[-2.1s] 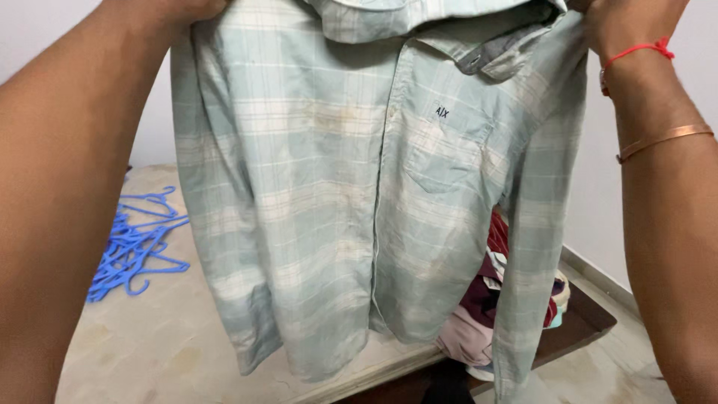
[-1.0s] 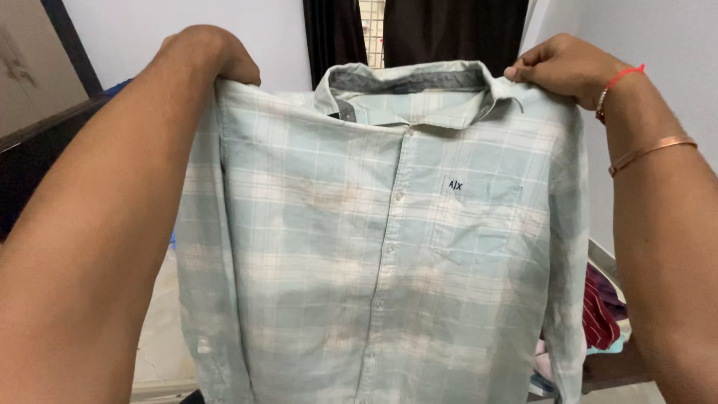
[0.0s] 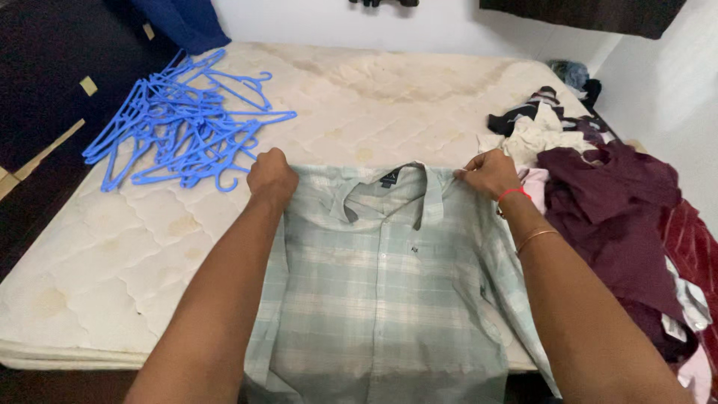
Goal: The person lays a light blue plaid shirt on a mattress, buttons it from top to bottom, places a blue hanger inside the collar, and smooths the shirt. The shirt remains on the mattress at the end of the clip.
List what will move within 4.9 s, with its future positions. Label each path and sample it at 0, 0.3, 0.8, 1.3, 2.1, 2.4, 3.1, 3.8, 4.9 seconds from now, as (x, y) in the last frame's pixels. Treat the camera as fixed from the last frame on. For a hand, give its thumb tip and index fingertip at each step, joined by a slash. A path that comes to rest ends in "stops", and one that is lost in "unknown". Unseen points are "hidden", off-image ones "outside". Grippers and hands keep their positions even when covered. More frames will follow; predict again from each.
light blue plaid shirt: (379, 303) (377, 299) (372, 303) (380, 302) (377, 305) (382, 310) (375, 312) (372, 316) (373, 319)
left hand: (284, 173)/(281, 167) (296, 171)/(291, 171) (336, 214)/(340, 210) (378, 238)/(374, 239) (377, 243)/(377, 244) (381, 248)/(380, 248) (375, 256)/(374, 258) (373, 258)/(373, 260) (372, 267)/(373, 269)
right hand: (458, 173)/(469, 175) (439, 178)/(445, 182) (406, 215)/(405, 209) (382, 240)/(383, 236) (380, 243)/(380, 239) (384, 248)/(384, 246) (378, 258)/(378, 255) (376, 262)/(376, 256) (376, 268)/(376, 262)

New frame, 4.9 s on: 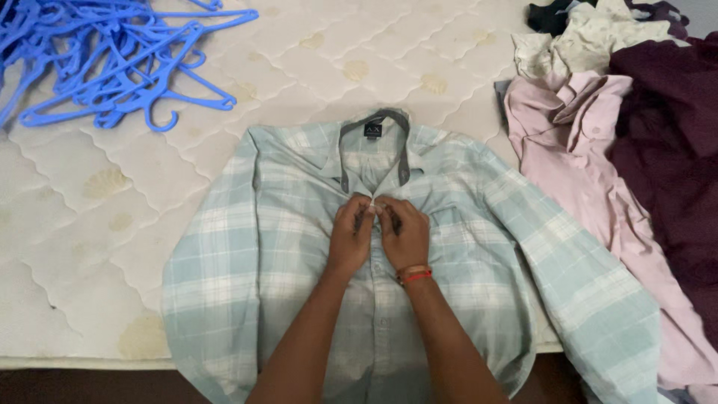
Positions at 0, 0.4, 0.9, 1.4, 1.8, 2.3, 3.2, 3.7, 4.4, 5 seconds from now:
light blue plaid shirt: (376, 275) (370, 283) (371, 272) (373, 266) (379, 265) (378, 264) (379, 264) (375, 251) (370, 239) (371, 249)
left hand: (373, 209)/(374, 212) (364, 219)/(364, 223) (361, 212)/(365, 217) (366, 211)/(368, 212) (369, 212)/(373, 214) (371, 210)/(373, 214) (352, 203)/(348, 198) (306, 145)/(282, 122) (322, 162)/(315, 153) (372, 199)/(366, 187)
right hand: (377, 211)/(377, 203) (375, 233)/(372, 218) (369, 221)/(369, 216) (375, 218)/(376, 215) (376, 217)/(376, 218) (376, 215)/(375, 215) (436, 193)/(421, 207) (424, 157)/(452, 136) (403, 154)/(416, 133) (381, 197)/(380, 197)

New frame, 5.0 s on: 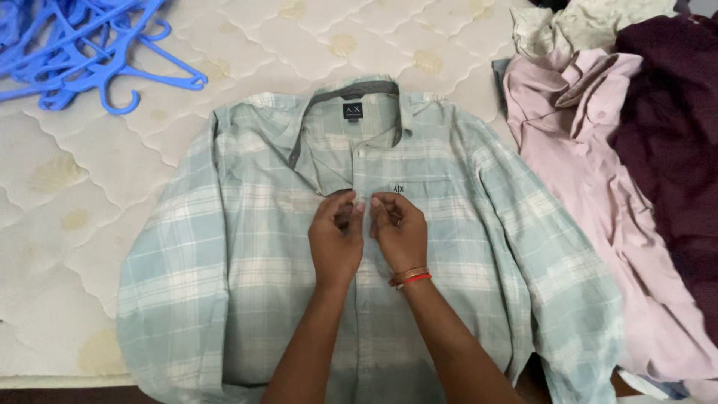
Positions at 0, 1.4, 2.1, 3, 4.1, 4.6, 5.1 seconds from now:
left hand: (364, 204)/(357, 191) (362, 199)/(344, 217) (365, 203)/(350, 209) (369, 204)/(356, 217) (367, 207)/(358, 199) (371, 206)/(366, 202) (373, 244)/(362, 250)
right hand: (374, 201)/(372, 200) (371, 202)/(369, 204) (367, 205)/(366, 206) (371, 207)/(369, 209) (383, 198)/(377, 211) (401, 194)/(394, 206) (379, 225)/(379, 199)

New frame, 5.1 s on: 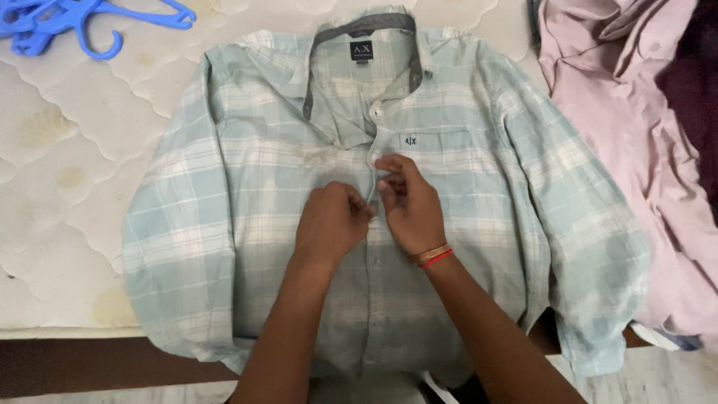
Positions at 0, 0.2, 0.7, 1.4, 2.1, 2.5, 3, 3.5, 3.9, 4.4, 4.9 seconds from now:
light blue plaid shirt: (374, 210) (372, 214) (371, 226) (372, 217) (374, 219) (375, 217) (374, 216) (377, 212) (369, 208) (377, 203) (375, 186)
left hand: (377, 206)/(365, 212) (372, 216)/(366, 215) (375, 219)/(366, 223) (370, 214)/(366, 217) (374, 224)/(371, 218) (373, 217)/(358, 208) (288, 215)/(289, 214) (361, 199)/(357, 172) (300, 147)/(281, 113) (322, 97)/(293, 74) (304, 41)/(278, 21)
right hand: (383, 186)/(384, 158) (378, 211)/(380, 188) (380, 219)/(372, 223) (374, 211)/(371, 217) (380, 208)/(372, 221) (396, 203)/(391, 224) (441, 205)/(441, 223) (432, 179)/(443, 154) (396, 162)/(410, 126) (398, 125)/(417, 90) (395, 84)/(416, 51)

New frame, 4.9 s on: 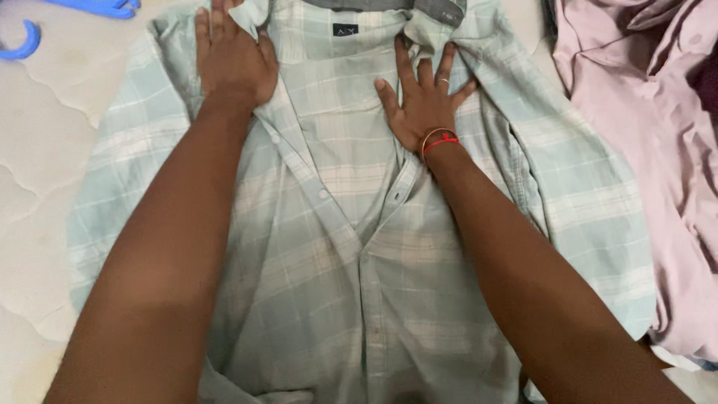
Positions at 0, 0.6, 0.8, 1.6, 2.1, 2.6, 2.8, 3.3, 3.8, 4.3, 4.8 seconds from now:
light blue plaid shirt: (361, 202) (348, 224) (346, 231) (354, 229) (348, 236) (344, 245) (347, 250) (342, 237) (342, 229) stops
left hand: (265, 34)/(232, 10) (278, 133)/(243, 99) (284, 226)/(261, 190) (172, 232)/(135, 197) (133, 236)/(95, 231) (146, 314)/(113, 322) (97, 324)/(54, 335) (351, 293)/(338, 293) (344, 285)/(341, 289) stops
right hand: (379, 84)/(401, 43) (398, 82)/(421, 48) (405, 132)/(421, 98) (450, 193)/(465, 176) (437, 213)/(447, 200) (463, 275)/(482, 234) (472, 277)/(482, 239) (350, 291)/(352, 286) (347, 291)/(351, 294) (352, 289)/(356, 293) (355, 284)/(353, 290)

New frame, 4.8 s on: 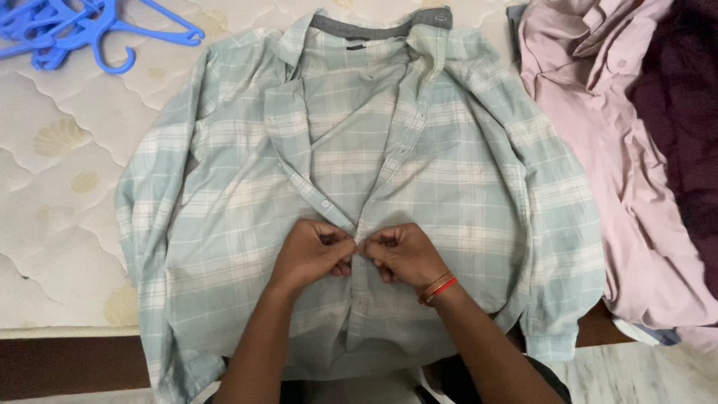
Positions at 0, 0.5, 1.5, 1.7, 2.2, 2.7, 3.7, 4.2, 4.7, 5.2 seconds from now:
light blue plaid shirt: (359, 202) (360, 202) (356, 202) (356, 202) (360, 200) (357, 183) (337, 115) (346, 142) (341, 165) (346, 164)
left hand: (355, 242)/(353, 251) (361, 246)/(354, 255) (297, 210)/(283, 218) (301, 207)/(289, 221) (284, 190)/(271, 188) (261, 87)/(253, 79) unknown
right hand: (365, 247)/(364, 253) (365, 237)/(364, 256) (384, 216)/(387, 243) (384, 209)/(395, 246) (430, 185)/(428, 182) (453, 103)/(467, 72) outside (364, 160)/(370, 125) (355, 263)/(352, 225) (357, 260)/(353, 235)

